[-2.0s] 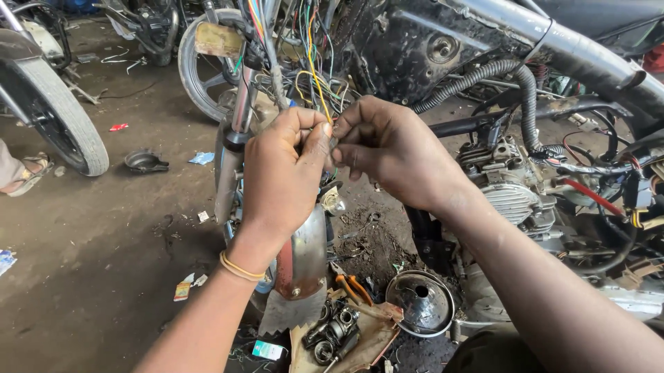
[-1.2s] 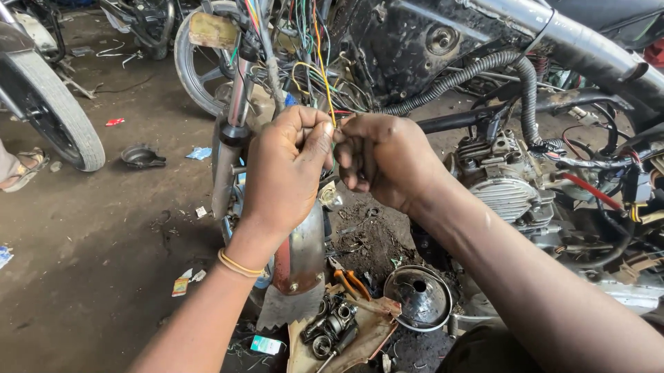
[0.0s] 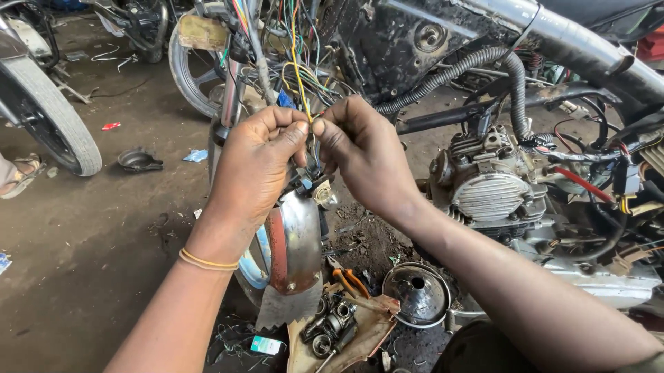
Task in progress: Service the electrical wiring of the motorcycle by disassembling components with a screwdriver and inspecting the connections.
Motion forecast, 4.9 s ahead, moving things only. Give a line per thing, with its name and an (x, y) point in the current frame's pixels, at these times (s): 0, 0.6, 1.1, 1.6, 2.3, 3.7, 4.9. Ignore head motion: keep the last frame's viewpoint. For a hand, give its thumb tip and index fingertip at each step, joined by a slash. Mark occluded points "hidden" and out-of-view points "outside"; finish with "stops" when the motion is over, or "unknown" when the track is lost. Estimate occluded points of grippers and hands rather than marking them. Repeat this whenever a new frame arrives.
black handlebar switch housing: (299, 183) (299, 183) (299, 183) (287, 187) (264, 199) (290, 176) (280, 185)
yellow wire: (298, 70) (311, 75) (317, 73) stops
left hand: (304, 123)/(311, 120) (313, 129)/(319, 123) (262, 152)/(246, 164) (271, 170)/(262, 182) (268, 168)/(255, 190) (290, 209)/(290, 129) (268, 210)/(242, 161)
right hand: (315, 124)/(319, 131) (328, 132)/(322, 143) (343, 103)/(329, 134) (313, 153)/(315, 169) (275, 228)/(272, 208) (295, 192)/(297, 175) (323, 203)/(324, 164)

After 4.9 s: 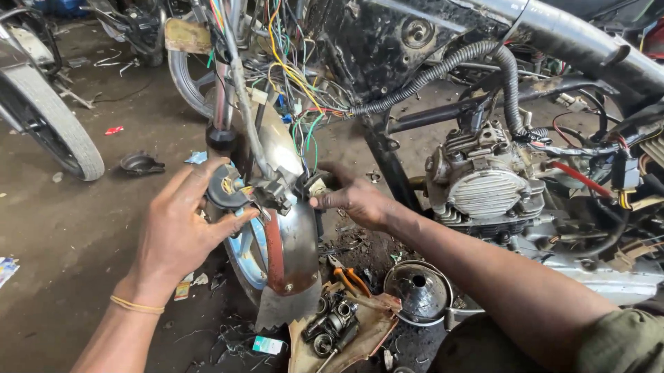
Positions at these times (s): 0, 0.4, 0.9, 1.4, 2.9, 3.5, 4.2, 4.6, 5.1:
black handlebar switch housing: (252, 192) (259, 196) (260, 202) (254, 195) (263, 196) (274, 199) (276, 194) (280, 189) (285, 185)
headlight bulb with socket: (316, 186) (334, 200) (316, 215) (318, 209) (323, 190) (330, 187) (339, 166) stops
left hand: (255, 215)/(229, 166) (258, 219)/(227, 168) (261, 233)/(224, 170) (254, 221)/(223, 172) (263, 218)/(214, 169) (273, 231)/(225, 174) (272, 247)/(231, 179) (270, 230)/(240, 178) (257, 217)/(244, 186)
right hand: (313, 206)/(316, 167) (323, 196)/(325, 179) (309, 252)/(301, 176) (305, 236)/(301, 189) (314, 230)/(309, 156) (303, 228)/(328, 139) (302, 205)/(330, 123) (312, 201)/(328, 124) (328, 201)/(321, 133)

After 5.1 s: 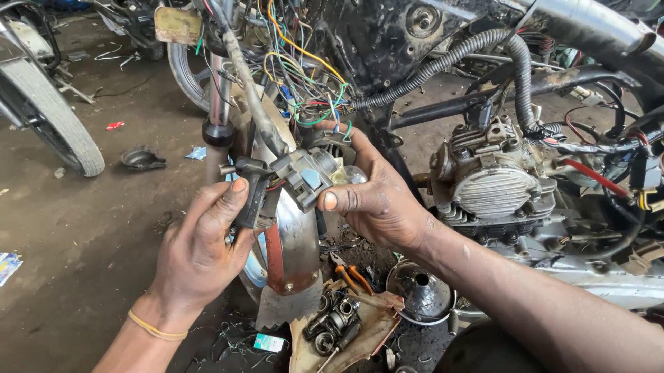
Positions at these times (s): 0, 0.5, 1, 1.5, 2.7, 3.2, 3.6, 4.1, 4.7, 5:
black handlebar switch housing: (280, 184) (276, 187) (273, 185) (273, 185) (274, 186) (278, 186) (273, 186) (265, 188) (268, 195) (272, 195)
headlight bulb with socket: (339, 163) (337, 162) (335, 161) (334, 162) (333, 166) (333, 164) (322, 161) (312, 167) stops
left hand: (252, 217)/(236, 186) (259, 229)/(230, 188) (273, 236)/(234, 172) (270, 222)/(249, 165) (264, 213)/(243, 159) (262, 218)/(240, 159) (257, 212)/(240, 161) (248, 214)/(234, 161) (242, 223)/(237, 168) (241, 225)/(241, 171)
right hand: (324, 203)/(318, 128) (322, 199)/(318, 129) (314, 194)/(319, 140) (314, 196)/(318, 146) (321, 201)/(321, 140) (329, 197)/(319, 146) (322, 196)/(312, 145) (314, 201)/(300, 154) (321, 205)/(298, 149) (318, 206)/(296, 155)

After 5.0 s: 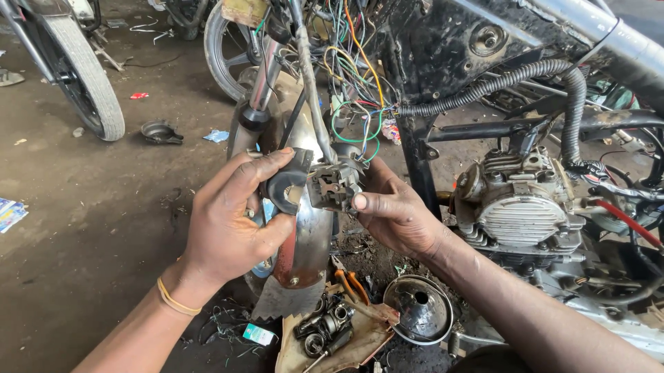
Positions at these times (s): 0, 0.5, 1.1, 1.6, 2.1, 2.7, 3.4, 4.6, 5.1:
black handlebar switch housing: (311, 184) (307, 179) (294, 181) (282, 180) (281, 181) (269, 189) (283, 189) (288, 186) (289, 188)
headlight bulb with socket: (350, 164) (345, 166) (340, 177) (337, 182) (334, 181) (331, 204) hidden hidden hidden
left hand: (276, 208)/(289, 155) (282, 208)/(280, 152) (281, 213)/(265, 154) (271, 199)/(260, 159) (240, 172)/(253, 143) (223, 171)/(249, 132) (254, 174)/(266, 135) (240, 157)/(265, 151) (239, 159)/(267, 157)
right hand: (356, 202)/(337, 150) (341, 204)/(342, 139) (323, 209)/(343, 148) (316, 203)/(332, 149) (315, 215)/(316, 169) (307, 206)/(315, 184) (293, 240)/(313, 166) (323, 219)/(314, 164) (317, 226)/(315, 164)

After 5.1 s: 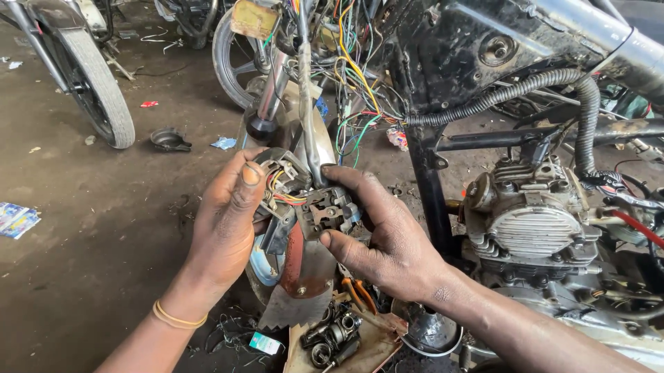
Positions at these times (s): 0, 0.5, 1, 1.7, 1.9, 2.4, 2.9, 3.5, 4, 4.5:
black handlebar switch housing: (301, 199) (305, 200) (305, 202) (311, 198) (312, 198) (308, 198) (313, 196) (339, 185) (303, 176) (298, 190)
left hand: (252, 171)/(279, 168) (265, 197)/(293, 160) (273, 209)/(301, 167) (320, 224)/(293, 171) (323, 223)/(291, 174) (315, 211)/(292, 169) (325, 224)/(304, 172) (348, 207)/(315, 172) (300, 182)/(277, 161) (278, 209)/(291, 163)
right hand: (329, 237)/(327, 174) (333, 237)/(330, 175) (334, 238)/(329, 177) (340, 234)/(336, 176) (340, 233)/(336, 176) (335, 233)/(332, 175) (331, 204)/(338, 181) (348, 205)/(356, 170) (319, 196)/(327, 156) (333, 198)/(323, 166)

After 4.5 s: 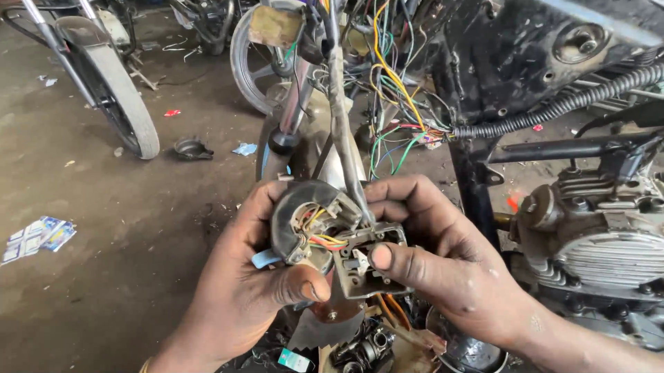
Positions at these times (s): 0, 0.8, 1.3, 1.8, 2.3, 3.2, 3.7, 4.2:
black handlebar switch housing: (334, 240) (342, 247) (337, 250) (339, 248) (348, 251) (341, 252) (335, 250) (337, 246)
left hand: (313, 281)/(322, 200) (307, 280)/(319, 204) (280, 260)/(283, 193) (277, 259)/(280, 194) (300, 287)/(322, 196) (275, 269)/(319, 191) (270, 252)/(290, 195) (272, 242)/(284, 189)
right hand: (379, 253)/(362, 203) (397, 267)/(367, 210) (399, 281)/(368, 210) (396, 295)/(372, 211) (393, 295)/(376, 211) (416, 283)/(371, 211) (420, 270)/(369, 211) (417, 266)/(371, 209)

